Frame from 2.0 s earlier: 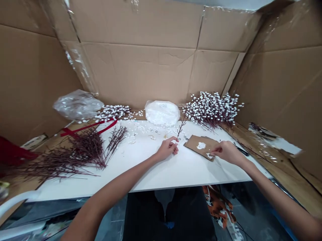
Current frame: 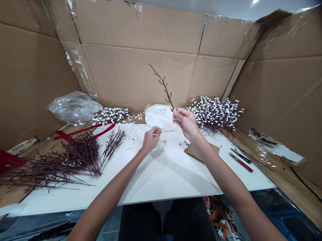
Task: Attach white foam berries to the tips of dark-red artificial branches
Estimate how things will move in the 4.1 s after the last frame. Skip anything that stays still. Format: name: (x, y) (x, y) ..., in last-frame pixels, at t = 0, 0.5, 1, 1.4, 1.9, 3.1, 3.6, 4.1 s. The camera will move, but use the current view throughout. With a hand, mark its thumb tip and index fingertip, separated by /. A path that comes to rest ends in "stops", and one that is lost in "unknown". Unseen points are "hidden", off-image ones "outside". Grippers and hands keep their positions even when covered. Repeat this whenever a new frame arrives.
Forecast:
dark-red artificial branch: (168, 96) (178, 74) (192, 69) (195, 68) (194, 67) (194, 73) (190, 74) (204, 63)
white foam berry: hidden hidden hidden (168, 103) (187, 88) (193, 91) (190, 89) (206, 79)
left hand: (160, 132)/(161, 133) (145, 136)/(146, 136) (145, 135)/(145, 133) (167, 105)/(162, 104) (186, 87)/(186, 88) (192, 90)/(191, 91) (188, 88)/(189, 90) (183, 89)/(182, 89)
right hand: (172, 111)/(174, 114) (179, 95)/(180, 96) (193, 90)/(193, 93) (196, 89)/(195, 93) (197, 91)/(197, 94) (194, 93)/(198, 97) (194, 95)/(196, 93) (199, 88)/(196, 85)

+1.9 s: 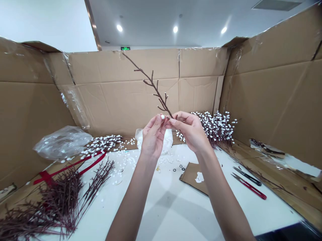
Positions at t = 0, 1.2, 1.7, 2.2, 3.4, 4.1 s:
dark-red artificial branch: (161, 98) (162, 103) (158, 105) (172, 93) (164, 104) (162, 111)
white foam berry: (163, 116) (168, 119) (165, 118) (178, 106) (174, 117) (173, 122)
left hand: (161, 116)/(162, 116) (167, 118)/(167, 119) (162, 116)/(164, 118) (159, 118)/(158, 117) (149, 119)/(149, 121) (137, 169)/(137, 168)
right hand: (169, 120)/(171, 122) (167, 123)/(173, 125) (167, 125)/(170, 121) (173, 116)/(171, 112) (168, 118)/(169, 119) (166, 122)/(166, 125)

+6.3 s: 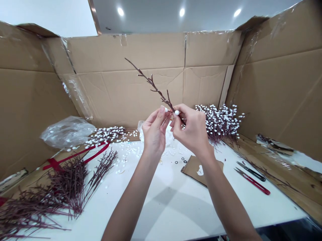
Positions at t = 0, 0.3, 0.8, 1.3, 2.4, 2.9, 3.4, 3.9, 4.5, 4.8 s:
dark-red artificial branch: (162, 96) (162, 95) (161, 96) (161, 95) (158, 95) (158, 96) (158, 97) (168, 99) (173, 96) (171, 100)
white foam berry: (177, 112) (177, 113) (177, 113) (177, 113) (176, 112) (176, 112) (172, 112) (168, 120) (170, 119) (171, 122)
left hand: (164, 109)/(165, 111) (165, 109)/(165, 111) (166, 109)/(166, 111) (167, 109)/(168, 111) (166, 109)/(167, 111) (168, 109)/(168, 110) (164, 110)/(165, 110) (166, 112)/(167, 111) (159, 109)/(161, 112) (141, 119)/(144, 122)
right hand: (177, 117)/(170, 117) (178, 117)/(169, 116) (176, 118)/(168, 117) (177, 117)/(168, 117) (175, 115)/(170, 117) (176, 116)/(170, 117) (169, 117)/(167, 117) (167, 114)/(165, 110) (167, 111)/(169, 114) (168, 114)/(172, 119)

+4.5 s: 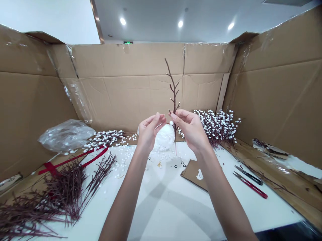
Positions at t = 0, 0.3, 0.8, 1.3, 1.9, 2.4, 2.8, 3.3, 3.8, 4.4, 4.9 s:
dark-red artificial branch: (175, 102) (173, 105) (161, 120) (160, 118) (173, 107) (177, 107) (177, 106) (179, 106) (179, 106) (178, 105) (184, 97)
white foam berry: (172, 123) (173, 126) (168, 137) (168, 138) (176, 130) (181, 128) (181, 128) (181, 127) hidden hidden (178, 119)
white foam berry: hidden hidden hidden hidden (163, 116) (169, 114) (171, 115) (173, 115) (174, 115) (174, 115) (177, 107)
left hand: (161, 114)/(163, 116) (143, 123)/(145, 126) (135, 163)/(136, 163) (139, 161)/(140, 159) (162, 117)/(161, 115) (169, 113)/(169, 114) (171, 115)/(172, 116) (173, 116)/(174, 115) (175, 117)/(175, 116) (173, 116)/(175, 115) (181, 147)/(181, 146)
right hand: (169, 116)/(171, 119) (170, 118)/(173, 123) (162, 132)/(165, 133) (162, 131)/(167, 134) (170, 122)/(175, 126) (174, 122)/(178, 125) (173, 120)/(178, 123) (173, 119)/(179, 123) (172, 119)/(178, 122) (173, 118)/(178, 123) (178, 114)/(180, 115)

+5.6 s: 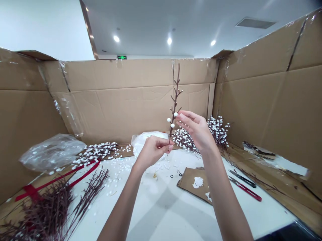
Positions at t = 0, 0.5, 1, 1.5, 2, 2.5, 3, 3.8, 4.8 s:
dark-red artificial branch: (175, 105) (183, 107) (184, 111) (174, 115) (172, 115) (172, 114) (172, 115) (170, 116) (172, 112)
white foam berry: (173, 125) (182, 128) (182, 130) (179, 135) (178, 137) (179, 136) (179, 137) (176, 137) hidden
white foam berry: (169, 120) (178, 124) (179, 126) (175, 133) (173, 134) (173, 134) (174, 134) (171, 136) (173, 132)
white foam berry: (176, 114) (187, 118) (188, 119) (181, 124) (180, 125) (179, 124) (180, 124) (177, 126) (179, 123)
white foam berry: hidden hidden hidden hidden hidden hidden hidden (146, 151) (164, 134)
right hand: (180, 116)/(178, 114) (179, 117)/(179, 120) (178, 116)/(178, 119) (170, 123)/(173, 126) (169, 125)/(172, 128) (169, 125)/(171, 128) (169, 125)/(171, 128) (166, 126)/(170, 130) (169, 123)/(170, 126)

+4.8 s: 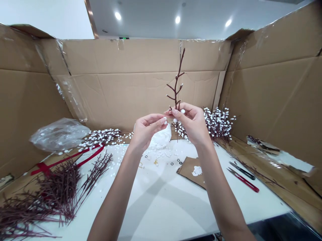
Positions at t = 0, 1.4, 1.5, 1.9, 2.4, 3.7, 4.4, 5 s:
dark-red artificial branch: (176, 98) (164, 104) stops
white foam berry: (183, 111) (175, 117) (174, 117) (173, 118) (174, 118) (173, 119) (174, 117) (174, 116)
white foam berry: (166, 123) (160, 115) (160, 115) (159, 114) (159, 114) (160, 115) (156, 113) (157, 113)
left hand: (167, 121)/(165, 118) (158, 113)/(157, 111) (158, 113)/(157, 111) (158, 112)/(155, 111) (158, 113)/(156, 111) (160, 113)/(156, 112) (155, 111)/(153, 111) (156, 112)/(155, 111)
right hand: (172, 110)/(173, 113) (167, 117)/(166, 121) (166, 117)/(165, 121) (165, 117)/(163, 120) (166, 116)/(165, 120) (166, 119)/(164, 121) (164, 114)/(165, 119) (164, 115)/(166, 119)

